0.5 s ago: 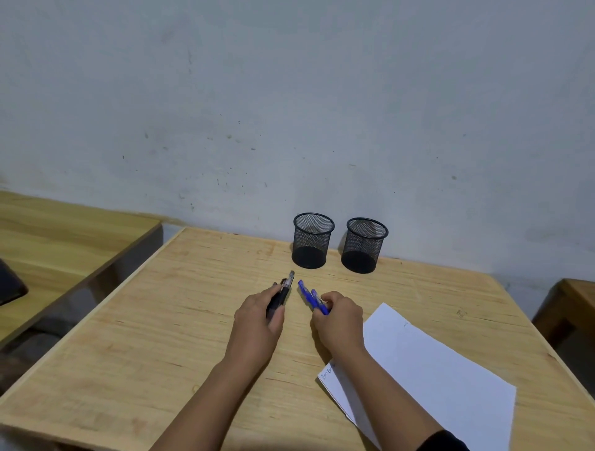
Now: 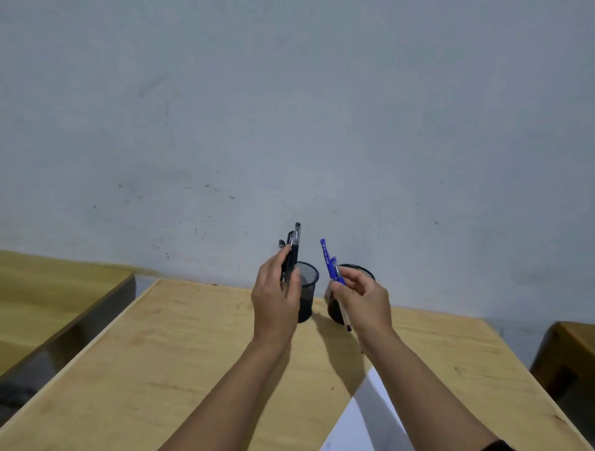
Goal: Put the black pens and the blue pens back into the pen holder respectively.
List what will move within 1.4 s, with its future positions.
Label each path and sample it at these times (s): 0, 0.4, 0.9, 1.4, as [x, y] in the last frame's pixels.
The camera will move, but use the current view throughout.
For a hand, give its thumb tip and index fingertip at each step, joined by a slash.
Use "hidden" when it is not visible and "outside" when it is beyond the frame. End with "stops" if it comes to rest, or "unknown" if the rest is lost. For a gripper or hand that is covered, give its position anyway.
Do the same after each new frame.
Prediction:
bunch of black pens: [289, 259] [298, 220] [298, 221] [297, 241]
bunch of blue pens: [337, 279] [345, 239] [342, 233] [344, 270]
left hand: [293, 268]/[287, 246] [304, 227]/[297, 209] [303, 227]/[296, 212] [305, 240]/[293, 226]
right hand: [332, 284]/[334, 269] [341, 243]/[345, 229] [338, 237]/[341, 224] [344, 266]/[344, 261]

